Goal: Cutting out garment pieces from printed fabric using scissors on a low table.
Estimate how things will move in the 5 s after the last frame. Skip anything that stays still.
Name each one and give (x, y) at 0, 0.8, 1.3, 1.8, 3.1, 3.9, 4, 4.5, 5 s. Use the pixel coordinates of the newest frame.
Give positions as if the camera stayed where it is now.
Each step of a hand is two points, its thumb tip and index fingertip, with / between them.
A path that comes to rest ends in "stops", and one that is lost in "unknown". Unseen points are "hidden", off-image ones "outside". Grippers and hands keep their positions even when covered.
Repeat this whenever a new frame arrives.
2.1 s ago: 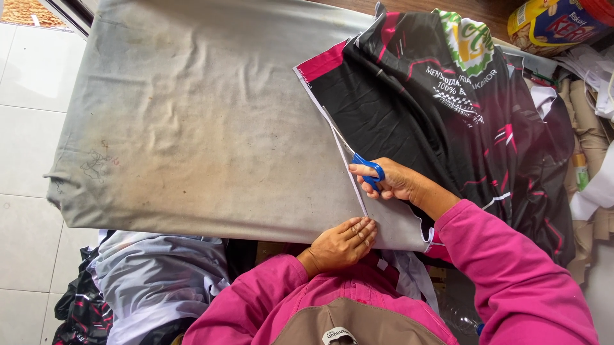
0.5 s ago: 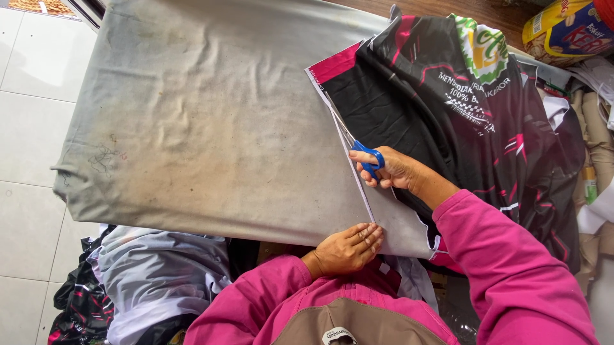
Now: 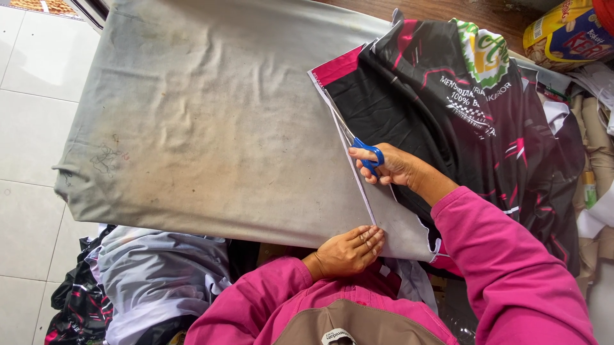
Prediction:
blue-handled scissors: (354, 139) (349, 131) (346, 126) (343, 121) (338, 113) (492, 236) (518, 262) (546, 269) (551, 184)
black and pink printed jersey fabric: (465, 137) (465, 137) (465, 137) (465, 137) (465, 137) (465, 137) (465, 137) (465, 137) (417, 157)
thin white fabric strip: (354, 171) (350, 165) (349, 161) (348, 158) (346, 155) (360, 223) (355, 204) hidden hidden
left hand: (378, 253)/(384, 243) (376, 252)/(383, 241) (377, 251)/(383, 240) (377, 252)/(383, 241) (381, 253)/(385, 243) (389, 217)/(395, 214) (389, 164)/(386, 149) (212, 74)/(211, 73) (363, 215)/(357, 217)
right hand: (348, 150)/(358, 166) (344, 143)/(355, 156) (340, 139)/(352, 152) (337, 132)/(348, 146) (328, 125)/(342, 137) (464, 260)/(458, 255) (489, 282)/(482, 273) (527, 286)/(519, 273) (579, 183)/(593, 183)

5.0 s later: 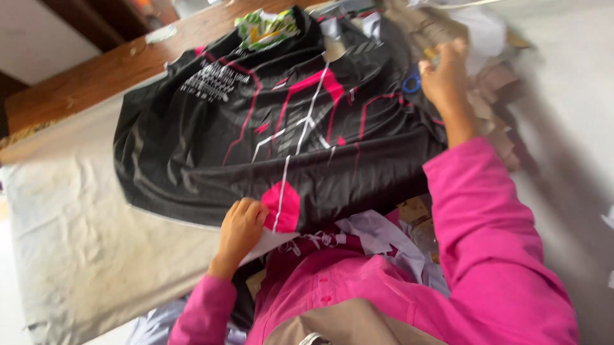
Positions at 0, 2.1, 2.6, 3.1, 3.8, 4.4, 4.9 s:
black and pink printed jersey fabric: (293, 134) (264, 185) (253, 154) outside (188, 107) (190, 110) (194, 111)
right hand: (422, 63)/(433, 54) (502, 149)/(496, 138) (399, 66)/(388, 37) outside (381, 10)/outside (341, 101)/(338, 98) (354, 89)/(351, 84)

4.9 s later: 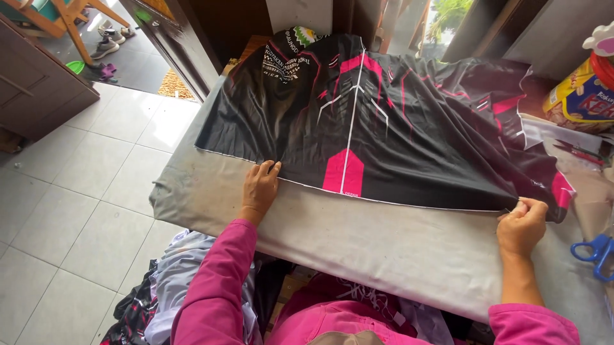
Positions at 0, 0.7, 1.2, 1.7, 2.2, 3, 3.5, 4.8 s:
black and pink printed jersey fabric: (365, 125) (369, 143) (365, 151) (373, 149) (371, 142) (362, 143) (378, 154) (377, 154)
left hand: (274, 176)/(279, 163) (273, 208)/(278, 190) (297, 203)/(299, 181) (368, 172)/(361, 149) (372, 170)/(364, 148) (353, 177)/(349, 157) (366, 212)/(360, 190) (384, 162)/(379, 143)
right hand: (524, 207)/(524, 201) (539, 240)/(539, 232) (532, 229)/(543, 219) (501, 155)/(511, 157) (452, 147)/(471, 129) (498, 236)/(502, 237) (554, 251)/(565, 252) (531, 182)/(562, 181)

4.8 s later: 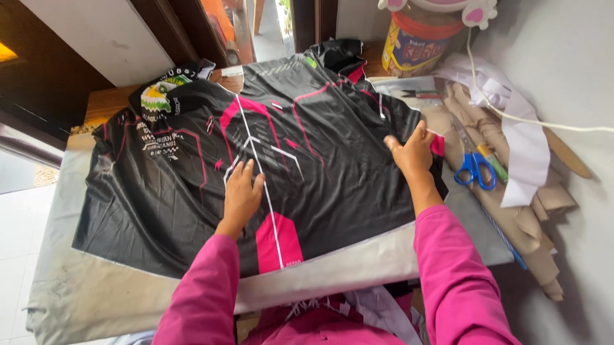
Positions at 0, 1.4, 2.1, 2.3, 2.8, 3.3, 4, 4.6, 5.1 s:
black and pink printed jersey fabric: (261, 168) (272, 146) (272, 148) stops
left hand: (262, 176)/(252, 160) (306, 184)/(299, 157) (281, 246)/(278, 217) (282, 244)/(279, 217) (281, 244)/(278, 218) (280, 245)/(277, 219) (282, 243)/(281, 215) (277, 248)/(276, 222) (282, 259)/(283, 233)
right hand: (393, 138)/(414, 128) (354, 162)/(364, 138) (352, 174)/(358, 147) (352, 174)/(361, 146) (352, 179)/(360, 150) (353, 181)/(360, 152) (355, 174)/(363, 144) (293, 240)/(288, 210) (304, 260)/(300, 231)

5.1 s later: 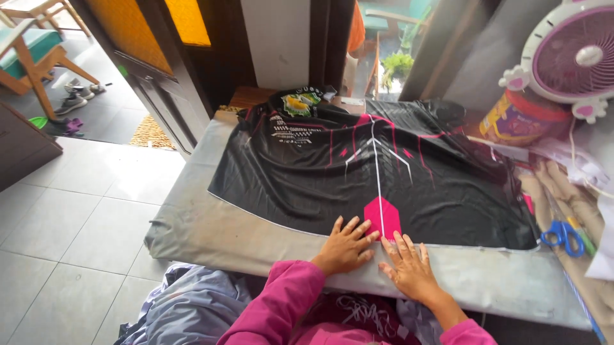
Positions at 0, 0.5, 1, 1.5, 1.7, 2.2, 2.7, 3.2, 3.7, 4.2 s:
left hand: (372, 255)/(378, 234) (270, 193)/(258, 182) (220, 185)/(215, 187) (203, 213)/(196, 211) (278, 206)/(275, 193) (404, 275)/(401, 249) (406, 269)/(406, 244) stops
right hand: (381, 267)/(384, 241) (380, 266)/(382, 242) (381, 270)/(384, 245) (382, 267)/(385, 240) (396, 264)/(402, 239) (547, 258)/(554, 250) (563, 242)/(581, 243) (554, 242)/(574, 237) (548, 241)/(581, 243) (550, 239)/(564, 244)

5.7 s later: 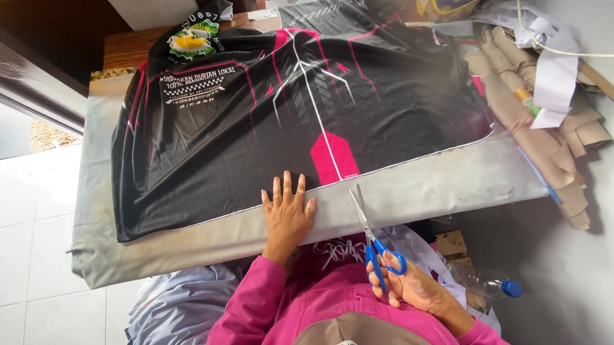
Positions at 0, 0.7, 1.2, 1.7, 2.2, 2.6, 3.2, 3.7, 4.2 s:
blue-handled scissors: (369, 236) (360, 232) (354, 225) (356, 213) (350, 209) (349, 205) (343, 197) (338, 185) (336, 180)
left hand: (314, 201)/(302, 177) (330, 198)/(319, 174) (328, 196)/(320, 177) (327, 196)/(319, 178) stops
right hand: (387, 252)/(369, 270) (375, 250)/(358, 270) (370, 237)/(353, 261) (361, 226)/(356, 243) (350, 224)/(352, 239) (352, 216)/(351, 235) (343, 209)/(346, 225) (338, 193)/(339, 212) (336, 186)/(338, 207)

